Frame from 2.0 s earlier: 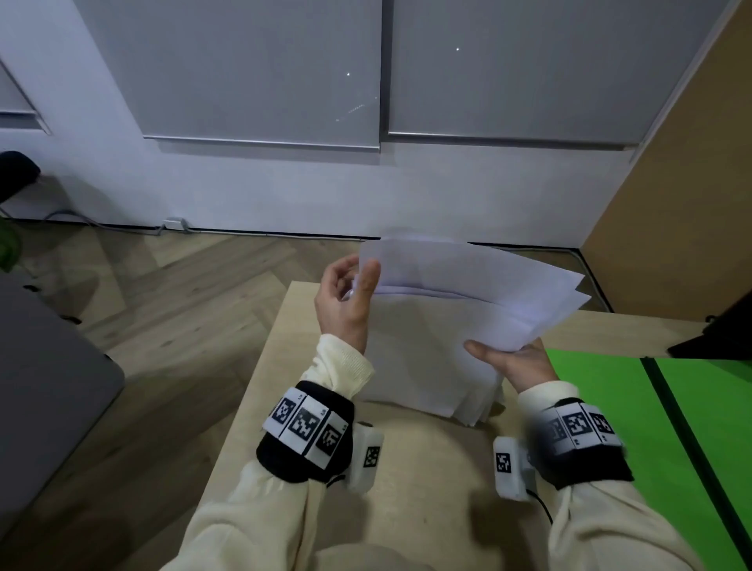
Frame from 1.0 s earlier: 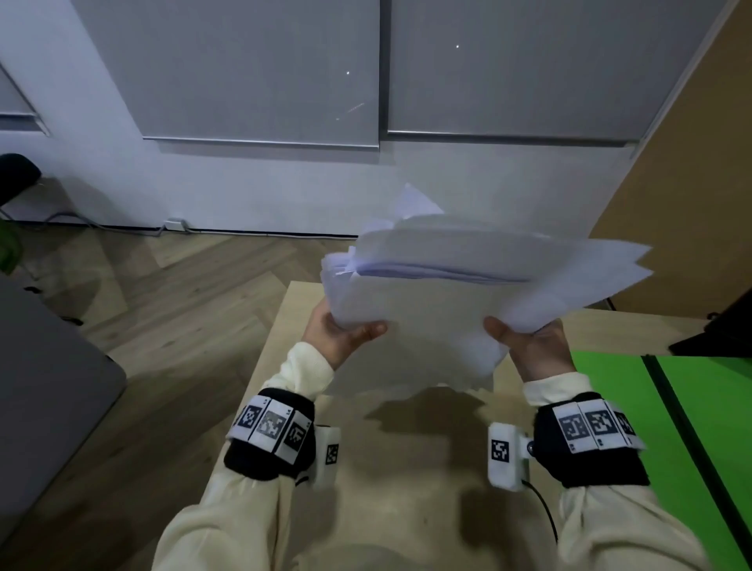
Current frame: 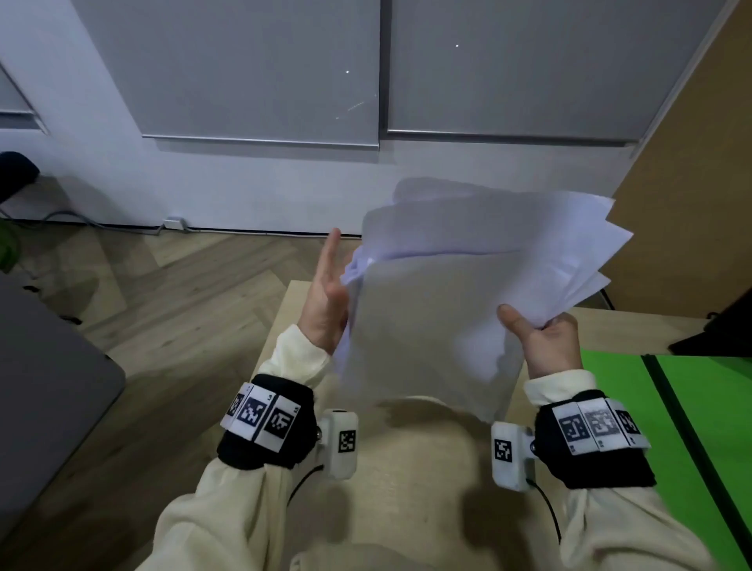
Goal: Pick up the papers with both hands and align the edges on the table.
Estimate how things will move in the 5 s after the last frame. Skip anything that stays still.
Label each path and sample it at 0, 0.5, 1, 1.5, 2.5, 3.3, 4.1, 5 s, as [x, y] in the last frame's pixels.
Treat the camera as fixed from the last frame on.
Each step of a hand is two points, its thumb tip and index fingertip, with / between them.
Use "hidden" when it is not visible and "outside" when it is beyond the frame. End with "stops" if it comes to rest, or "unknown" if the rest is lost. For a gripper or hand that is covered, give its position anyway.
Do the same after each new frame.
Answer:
stack of white papers: [452, 297] [444, 324] [448, 326] [447, 331] [442, 348] [442, 346] [428, 347] [397, 304]
left hand: [369, 263]/[351, 236] [392, 313]/[376, 301] [375, 217]/[381, 263] [405, 223]/[379, 241] [395, 269]/[379, 299] [386, 260]/[384, 287] [434, 312]/[413, 242] [311, 310]/[300, 301]
right hand: [500, 308]/[511, 311] [478, 336]/[490, 315] [468, 353]/[482, 324] [465, 353]/[478, 328] [506, 300]/[500, 315] [519, 289]/[499, 303] [467, 312]/[468, 311] [483, 339]/[484, 328]

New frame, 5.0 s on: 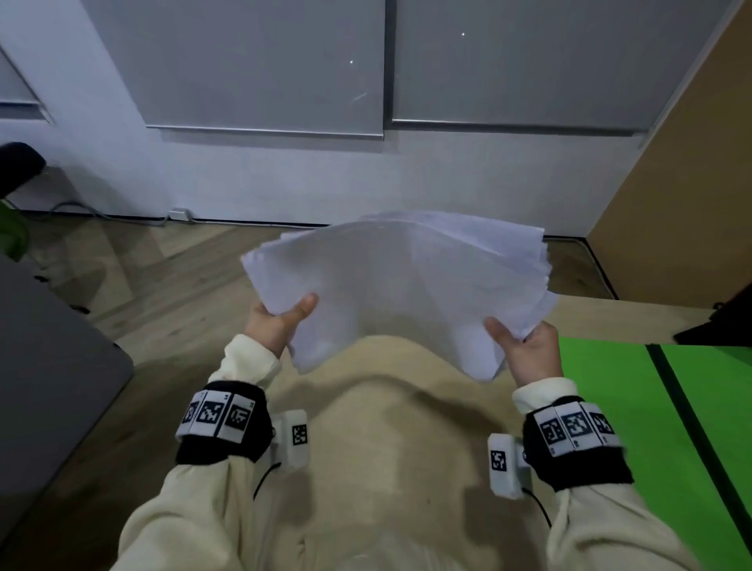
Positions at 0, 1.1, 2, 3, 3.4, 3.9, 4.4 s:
stack of white papers: [402, 288] [401, 367] [408, 363] [418, 356] [416, 345] [422, 311] [420, 349]
left hand: [317, 294]/[306, 286] [333, 347]/[317, 341] [325, 324]/[318, 344] [349, 336]/[348, 331] [411, 306]/[416, 297] [365, 287]/[364, 296] [376, 282]/[385, 290]
right hand: [487, 324]/[488, 313] [464, 429]/[475, 425] [508, 331]/[503, 337] [484, 349]/[497, 350] [464, 285]/[464, 285] [487, 281]/[480, 276] [474, 306]/[473, 307]

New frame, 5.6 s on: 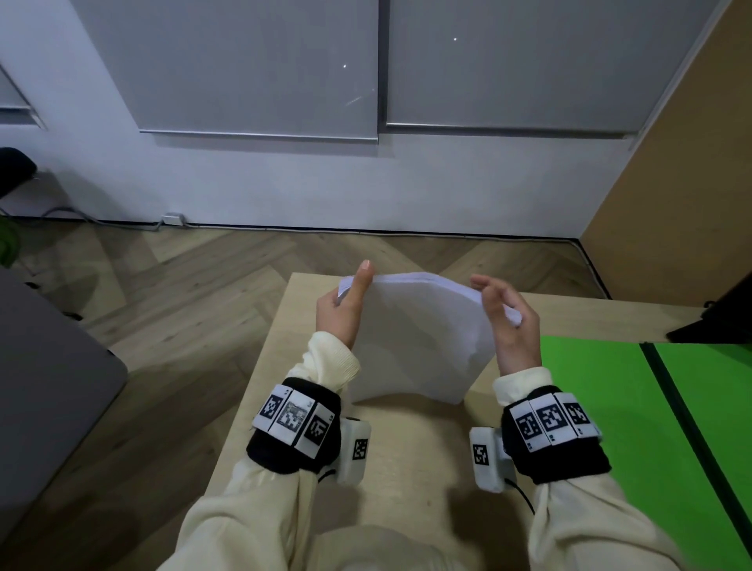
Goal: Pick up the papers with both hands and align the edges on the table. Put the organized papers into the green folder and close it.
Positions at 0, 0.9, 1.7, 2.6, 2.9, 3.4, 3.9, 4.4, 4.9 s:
stack of white papers: [418, 336] [422, 334] [416, 339] [441, 403] [504, 427] [681, 454] [689, 458] [621, 433] [512, 410]
green folder with black spine: [690, 431] [690, 431] [690, 431] [690, 431] [690, 431] [690, 431] [715, 448] [576, 420] [476, 404]
left hand: [367, 262]/[370, 285] [382, 283]/[384, 279] [378, 342]/[368, 327] [396, 353]/[402, 357] [455, 383]/[459, 388] [556, 422]/[555, 432] [581, 422]/[548, 418] [474, 379]/[454, 360] [384, 364]/[356, 339]
right hand: [488, 286]/[472, 283] [464, 297]/[466, 300] [442, 356]/[452, 351] [473, 403]/[480, 398] [546, 421]/[574, 418] [736, 456]/outside [743, 459]/outside [680, 437]/[699, 429] [547, 398]/[569, 394]

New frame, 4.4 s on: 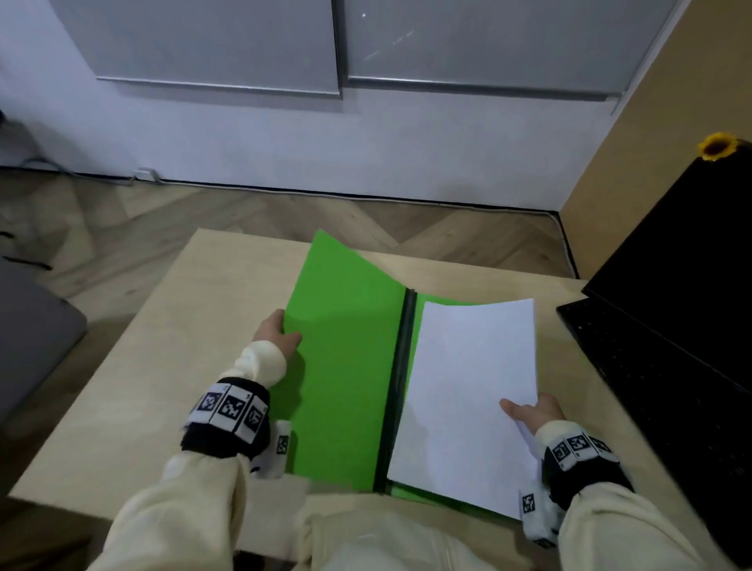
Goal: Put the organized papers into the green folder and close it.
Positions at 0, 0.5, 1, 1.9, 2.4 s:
stack of white papers: [468, 400] [365, 371] [350, 371] [320, 381] hidden
green folder with black spine: [397, 383] [284, 360] [266, 353] [302, 349] [361, 374]
left hand: [300, 337]/[293, 319] [200, 316]/[185, 291] [209, 297]/[215, 283] [268, 324]/[271, 297] [277, 391]/[268, 381]
right hand: [508, 407]/[540, 401] [393, 361]/[425, 360] [374, 366]/[399, 367] [285, 287]/[307, 290] [416, 390]/[420, 379]

